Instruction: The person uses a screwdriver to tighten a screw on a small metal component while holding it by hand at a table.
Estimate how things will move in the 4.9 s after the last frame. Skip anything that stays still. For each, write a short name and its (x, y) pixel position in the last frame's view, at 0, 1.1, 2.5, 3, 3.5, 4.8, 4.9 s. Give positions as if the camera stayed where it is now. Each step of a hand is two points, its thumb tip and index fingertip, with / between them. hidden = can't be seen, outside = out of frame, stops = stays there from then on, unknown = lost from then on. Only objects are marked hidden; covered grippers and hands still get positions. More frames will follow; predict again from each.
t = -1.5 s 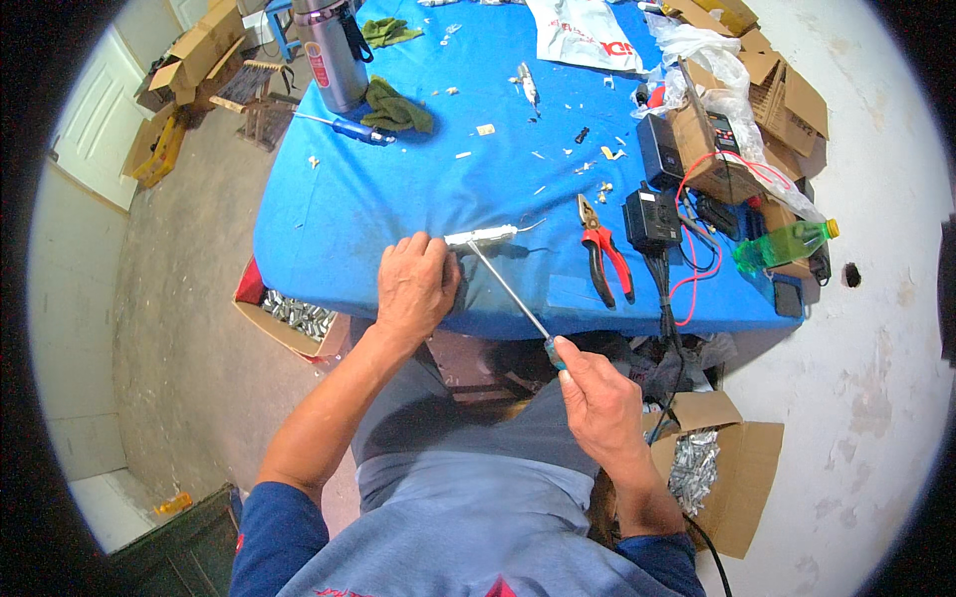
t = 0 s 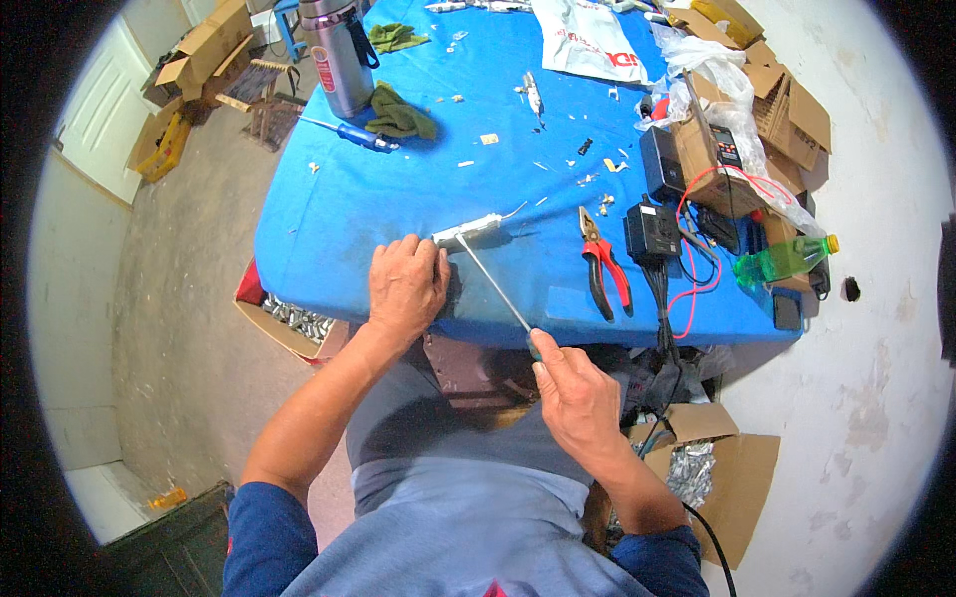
teal-handled screwdriver: (530, 331) (539, 320) (528, 395) (515, 427) (550, 418) (511, 405) (514, 403)
small silver metal component: (463, 230) (461, 229) (444, 251) (441, 252) (446, 272) (443, 291) (443, 292)
left hand: (442, 254)/(429, 262) (446, 251)/(431, 258) (394, 255)/(428, 269) (415, 257)/(450, 271) (438, 280)/(458, 314) (450, 305)/(452, 327) (450, 305)/(452, 326)
right hand: (539, 371)/(541, 335) (556, 337)/(548, 321) (563, 414)/(533, 393) (558, 451)/(523, 426) (562, 458)/(554, 414) (536, 430)/(521, 401) (538, 428)/(521, 401)

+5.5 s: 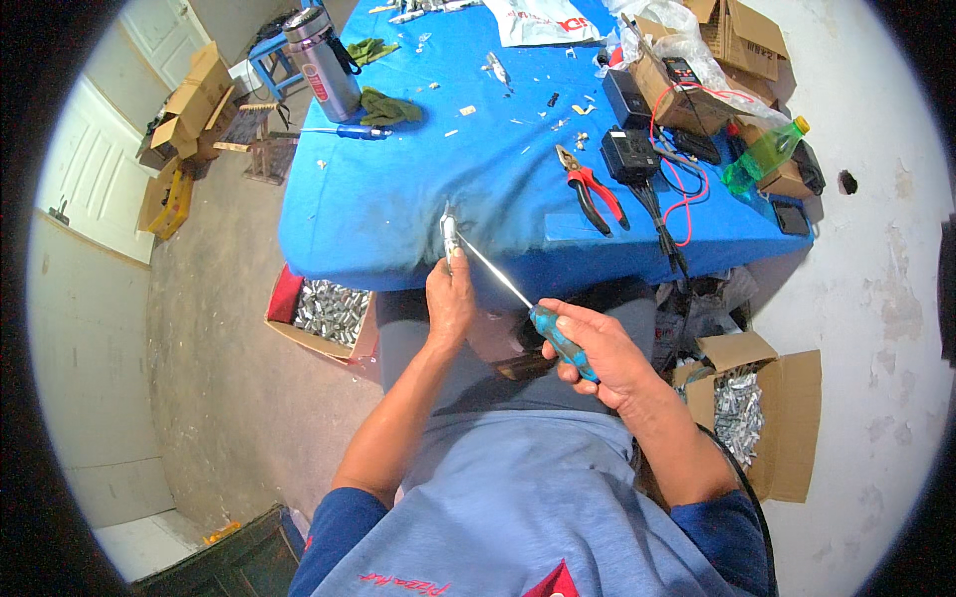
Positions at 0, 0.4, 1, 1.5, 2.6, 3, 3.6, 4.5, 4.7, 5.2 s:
teal-handled screwdriver: (533, 309) (535, 307) (546, 285) (545, 301) (534, 295) (525, 303) (557, 301) (560, 277) (565, 266) (569, 265)
left hand: (457, 249)/(464, 272) (450, 252)/(463, 282) (433, 249)/(451, 277) (428, 250)/(441, 284) (427, 246)/(441, 283) (428, 245)/(439, 280) (445, 244)/(450, 279) (437, 243)/(441, 281) stops
right hand: (560, 319)/(544, 308) (563, 316)/(545, 305) (572, 300)/(558, 285) (568, 333)/(557, 300) (554, 314)/(542, 292) (543, 330)/(532, 297) (577, 328)/(568, 291) (580, 296)/(569, 269) (590, 285)/(575, 257) (591, 283)/(575, 257)

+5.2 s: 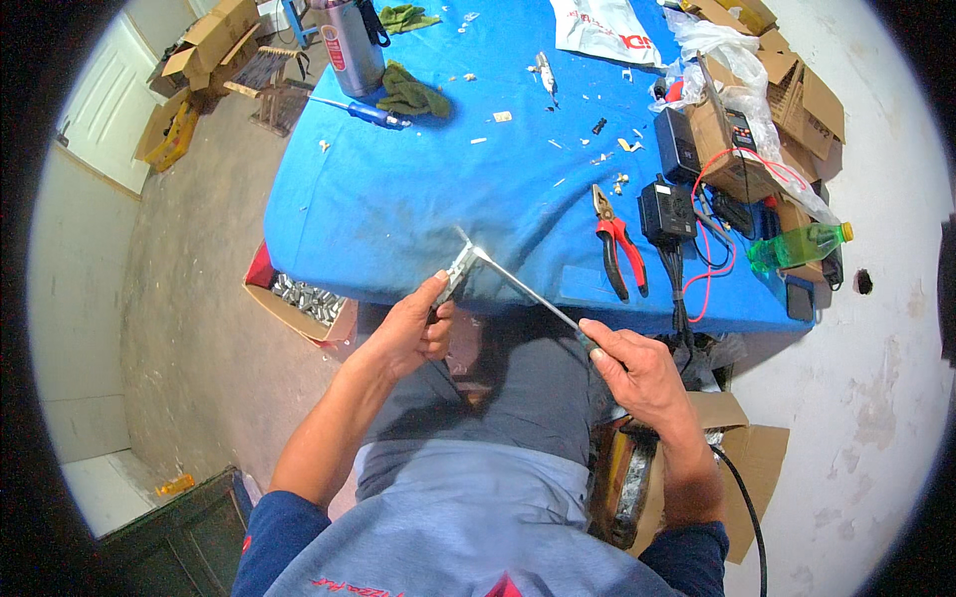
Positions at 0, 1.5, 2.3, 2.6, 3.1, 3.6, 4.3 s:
teal-handled screwdriver: (578, 330) (593, 290) (572, 296) (572, 287) (560, 270) (553, 249) (563, 260)
left hand: (440, 270)/(436, 313) (466, 281)/(463, 311) (470, 282)/(470, 310) (471, 282)/(471, 310) (474, 283)/(471, 312) (464, 284)/(462, 328) (465, 282)/(466, 321)
right hand: (597, 355)/(588, 323) (672, 295)/(659, 285) (645, 283)/(633, 284) (653, 272)/(639, 273) (628, 212)/(616, 240) (647, 193)/(635, 223) (679, 247)/(669, 251)

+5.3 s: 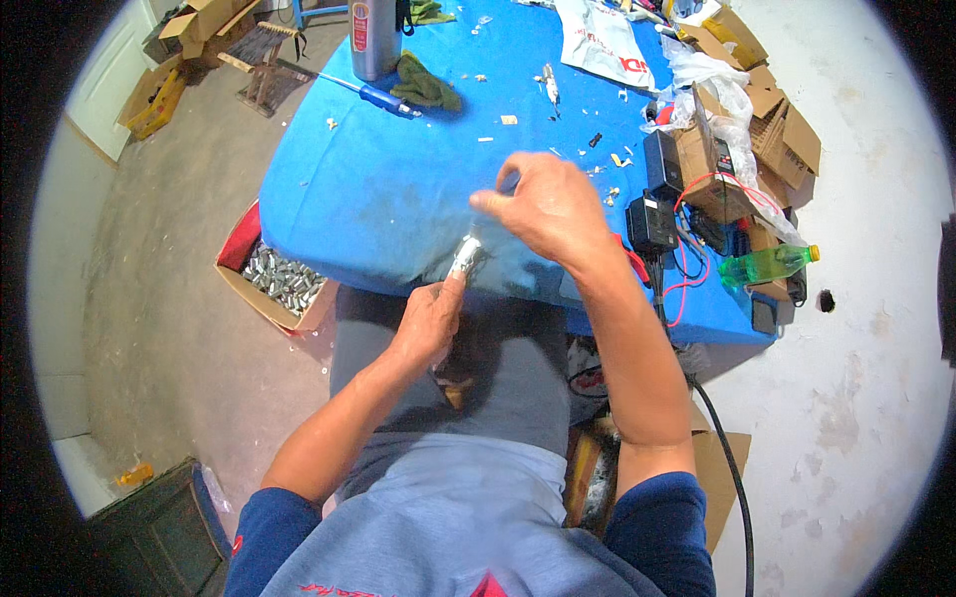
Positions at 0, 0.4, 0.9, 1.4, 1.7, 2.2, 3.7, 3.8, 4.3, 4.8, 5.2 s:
teal-handled screwdriver: (552, 280) (544, 286) (542, 292) (550, 300) (558, 299) (543, 291) (604, 228) (604, 229) (607, 230) (610, 238) (607, 239)
small silver metal component: (465, 258) (467, 253) (477, 258) (485, 258) (486, 264) (482, 252) stops
left hand: (458, 269)/(458, 312) (458, 262)/(456, 307) (467, 274)/(458, 318) (477, 276)/(467, 316) (484, 281)/(477, 321) (475, 262)/(470, 303) (473, 268)/(459, 305) (472, 268)/(459, 305) (473, 271)/(460, 307) stops
right hand: (480, 202)/(509, 191) (470, 219)/(494, 221) (486, 218)/(499, 230) (496, 219)/(514, 230) (497, 224)/(519, 235) (489, 209)/(505, 228) (690, 163)/(674, 195) (692, 165)/(675, 197) (702, 172)/(684, 203) (708, 183)/(686, 213) (699, 181)/(676, 210)

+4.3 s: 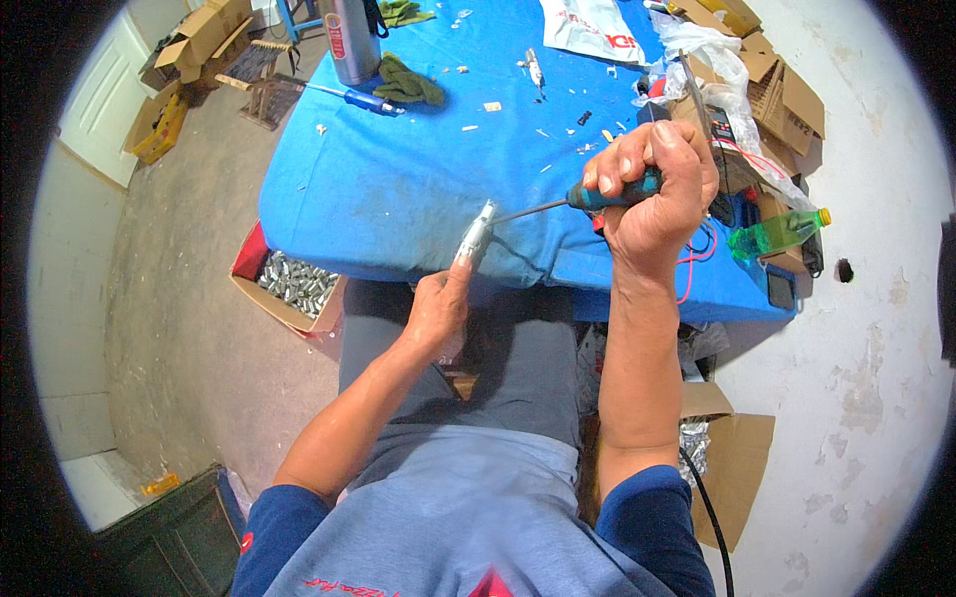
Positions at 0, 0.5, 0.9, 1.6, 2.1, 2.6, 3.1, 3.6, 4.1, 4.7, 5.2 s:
teal-handled screwdriver: (572, 199) (577, 207) (572, 208) (538, 183) (562, 193) (574, 203) (569, 197) (569, 197) (554, 187) (527, 171) (511, 179)
right hand: (667, 125)/(652, 161) (677, 136)/(658, 171) (665, 135)/(645, 169) (583, 102)/(577, 143) (616, 119)/(608, 151) (668, 159)/(651, 178) (674, 152)/(655, 172) (679, 152)/(658, 173) (633, 118)/(620, 148) (532, 78)/(537, 116) (495, 84)/(506, 115)

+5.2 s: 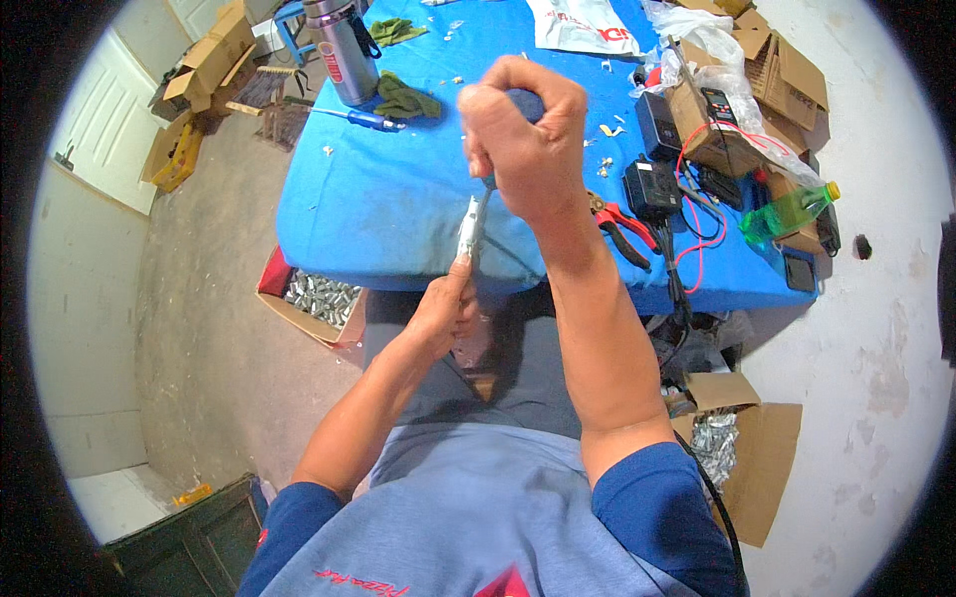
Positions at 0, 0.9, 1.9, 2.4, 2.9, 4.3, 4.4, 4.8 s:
teal-handled screwdriver: (488, 182) (535, 193) (512, 179) (493, 171) (433, 159) (533, 184) (532, 193) (529, 196)
small silver metal component: (469, 233) (456, 233) (456, 231) (456, 235) (449, 243) (454, 231) stops
left hand: (461, 255)/(457, 296) (439, 254)/(436, 300) (440, 255)/(436, 302) (447, 257)/(438, 307) (443, 250)/(445, 293) (437, 253)/(428, 296) stops
right hand: (462, 97)/(478, 124) (613, 123)/(609, 156) (586, 102)/(579, 132) (528, 84)/(532, 116) (390, 190)/(409, 187) (610, 106)/(599, 128) (601, 116)/(589, 139) (601, 127)/(590, 148)

